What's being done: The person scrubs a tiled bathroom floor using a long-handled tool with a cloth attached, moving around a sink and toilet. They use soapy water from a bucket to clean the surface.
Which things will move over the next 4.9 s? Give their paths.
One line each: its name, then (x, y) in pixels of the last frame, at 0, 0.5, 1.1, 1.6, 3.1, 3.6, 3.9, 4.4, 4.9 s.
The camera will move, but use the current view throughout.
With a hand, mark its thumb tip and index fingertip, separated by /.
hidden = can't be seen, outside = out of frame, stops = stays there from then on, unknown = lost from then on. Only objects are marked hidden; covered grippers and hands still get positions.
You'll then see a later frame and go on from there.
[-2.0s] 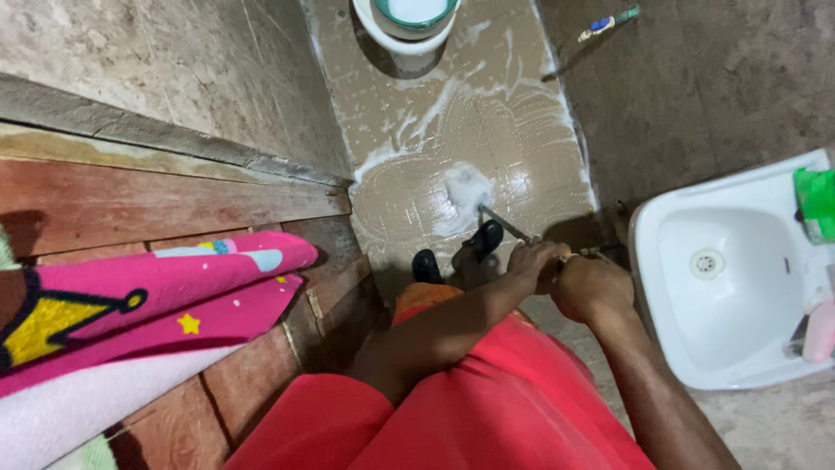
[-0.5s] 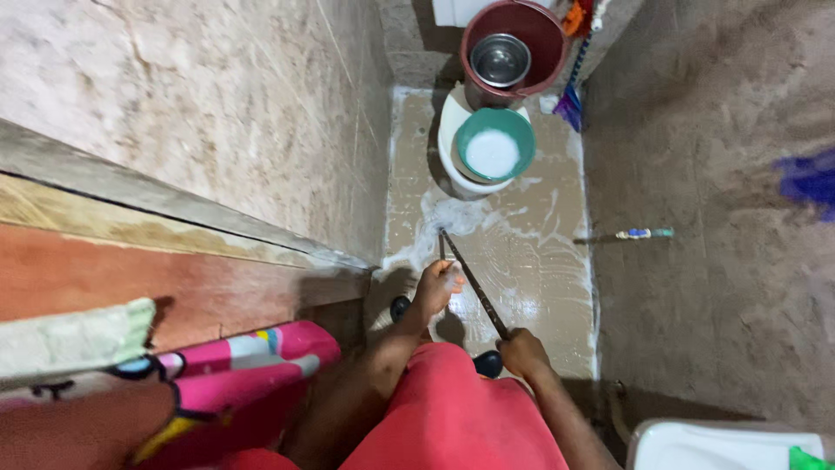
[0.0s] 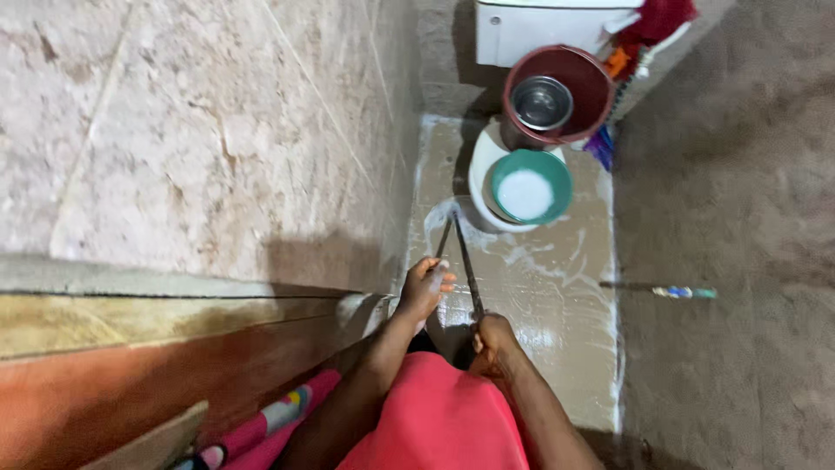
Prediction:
long-handled mop with white cloth: (466, 261) (465, 162) (468, 199) (450, 168) (482, 361) outside outside (568, 374) (581, 357)
left hand: (443, 264)/(445, 266) (435, 242)/(436, 245) (461, 209)/(461, 214) (430, 246)/(431, 248) (488, 387)/(487, 384) (564, 456)/(558, 451) (562, 455)/(555, 448) (528, 426)/(526, 423) (542, 358)/(538, 357)
right hand: (478, 318)/(473, 324) (466, 216)/(477, 221) (507, 251)/(513, 251) (481, 222)/(486, 219) (535, 426)/(538, 416) outside outside (587, 441)/(589, 456) (608, 440)/(605, 462)

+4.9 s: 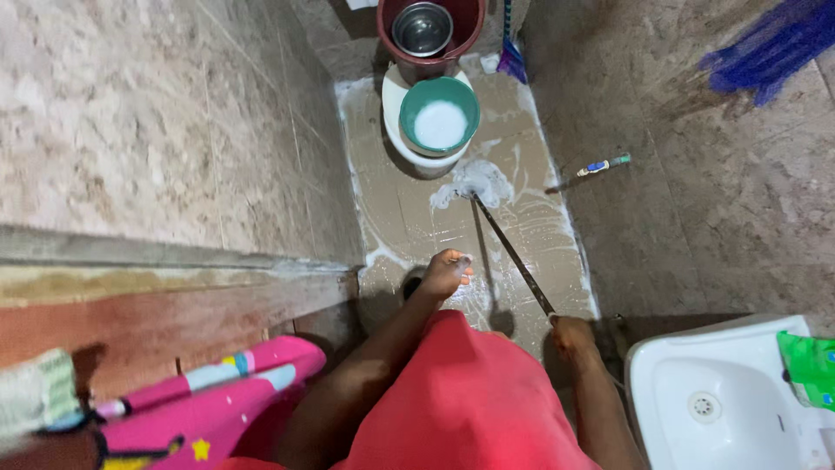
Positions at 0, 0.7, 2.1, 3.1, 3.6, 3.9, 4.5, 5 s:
long-handled mop with white cloth: (510, 251) (498, 174) (524, 92) (508, 97) (499, 179) (513, 219) (552, 111) (537, 89)
left hand: (467, 260)/(466, 261) (472, 177)/(470, 181) (520, 66)/(516, 75) (489, 98)/(490, 98) (485, 121)/(484, 132) (500, 136)/(499, 145) (508, 120)/(510, 119) (512, 92)/(515, 101)
right hand: (550, 314)/(552, 334) (516, 235)/(515, 241) (540, 143)/(546, 153) (523, 155)/(530, 165) (506, 249)/(505, 258) (526, 294)/(521, 297) (559, 164)/(560, 179) (530, 156)/(530, 163)

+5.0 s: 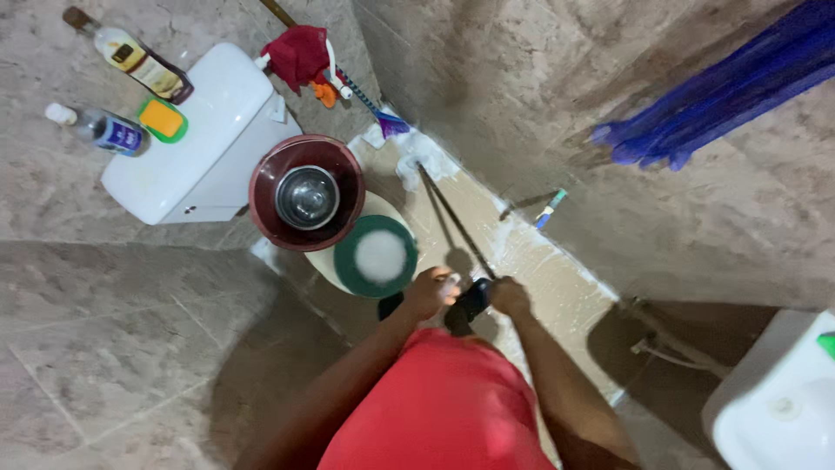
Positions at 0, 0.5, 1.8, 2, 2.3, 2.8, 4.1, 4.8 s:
long-handled mop with white cloth: (454, 218) (498, 338) (570, 457) outside outside (558, 420) outside outside
left hand: (447, 276)/(453, 278) (490, 317)/(489, 320) outside/(536, 468) outside outside (526, 438)/(525, 435) outside outside
right hand: (492, 288)/(494, 289) (529, 442)/(531, 443) outside outside outside outside outside outside

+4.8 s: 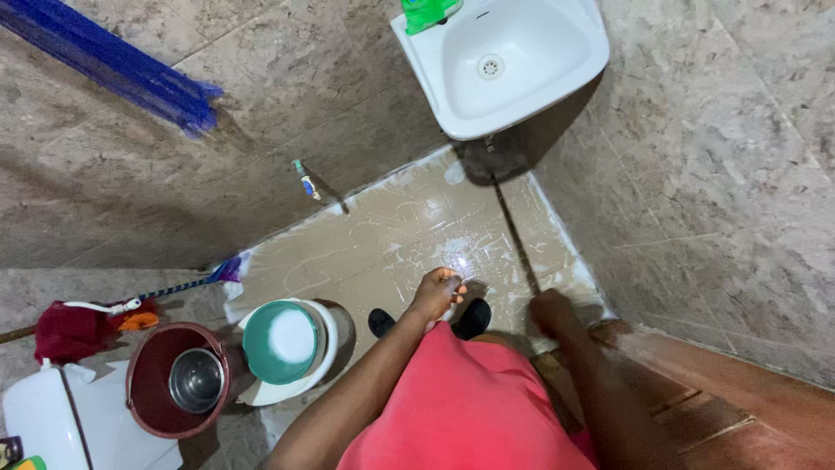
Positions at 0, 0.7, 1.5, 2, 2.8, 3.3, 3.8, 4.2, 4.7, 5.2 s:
long-handled mop with white cloth: (513, 230) (475, 217) (455, 305) (364, 325) (403, 371) (471, 348) (487, 323) (481, 370) (479, 356) (376, 323)
left hand: (457, 277)/(461, 279) (439, 300)/(443, 301) (443, 393)/(455, 374) (396, 377)/(398, 363) (445, 436)/(458, 418) (466, 400)/(473, 378) (416, 349)/(416, 326) (418, 367)/(418, 350) (392, 337)/(393, 324) (368, 322)/(366, 316)
right hand: (543, 316)/(547, 316) (496, 279)/(498, 292) (451, 386)/(452, 394) (371, 386)/(378, 393) (406, 444)/(426, 445) (460, 405)/(463, 409) (448, 403)/(453, 399) (461, 449)/(452, 461) (433, 414)/(432, 424) (354, 378)/(361, 391)

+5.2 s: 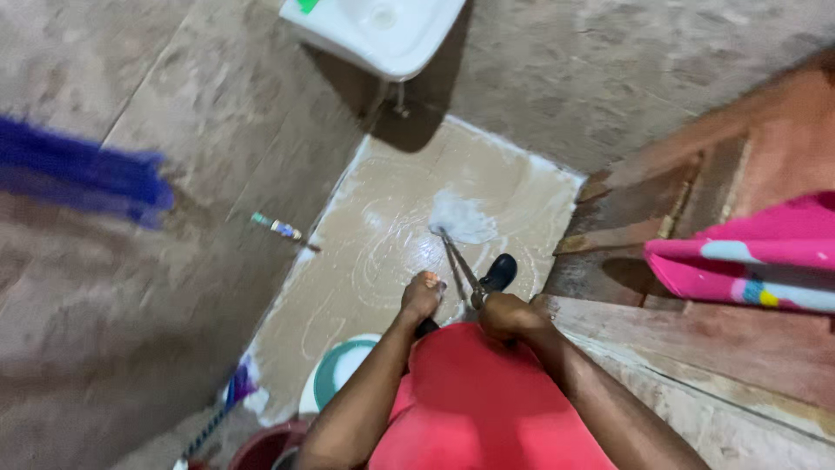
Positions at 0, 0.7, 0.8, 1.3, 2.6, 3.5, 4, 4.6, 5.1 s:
long-handled mop with white cloth: (462, 264) (392, 240) (407, 231) (464, 213) (399, 172) (475, 134) (526, 186) (540, 181) (559, 196)
left hand: (443, 284)/(435, 282) (392, 292)/(385, 294) (399, 288)/(392, 289) (449, 241)/(440, 243) (370, 221)/(374, 223) (527, 198)/(522, 199) (605, 180)/(596, 182) (584, 185)/(576, 186) (595, 196)/(586, 197)
right hand: (481, 321)/(494, 327) (462, 270)/(464, 268) (486, 251)/(491, 247) (533, 233)/(537, 233) (461, 134)/(462, 139) (519, 49)/(496, 54) (536, 112)/(522, 117) (536, 101)/(523, 102) (558, 146)/(550, 138)

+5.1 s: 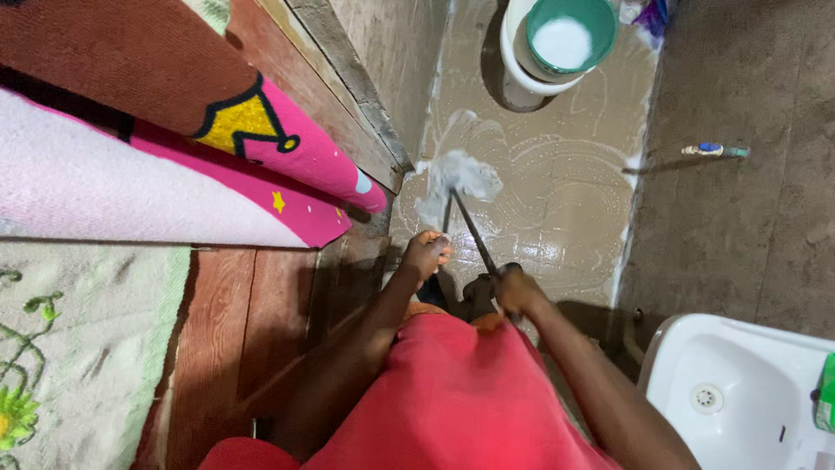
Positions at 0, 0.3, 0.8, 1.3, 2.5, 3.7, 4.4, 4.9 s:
long-handled mop with white cloth: (474, 232) (480, 194) (538, 206) (514, 115) (516, 77) (616, 170) (623, 97) (670, 10)
left hand: (444, 238)/(447, 240) (447, 228)/(449, 231) (494, 192)/(490, 195) (481, 138)/(481, 145) (495, 57)/(495, 67) (573, 170)/(568, 177) (578, 54)/(569, 70) outside/(625, 2)
right hand: (493, 280)/(499, 289) (507, 255)/(505, 265) (572, 275)/(567, 280) (530, 163)/(528, 168) (560, 145)/(559, 155) (617, 233)/(608, 238) (622, 163)/(619, 170) (673, 73)/(665, 88)

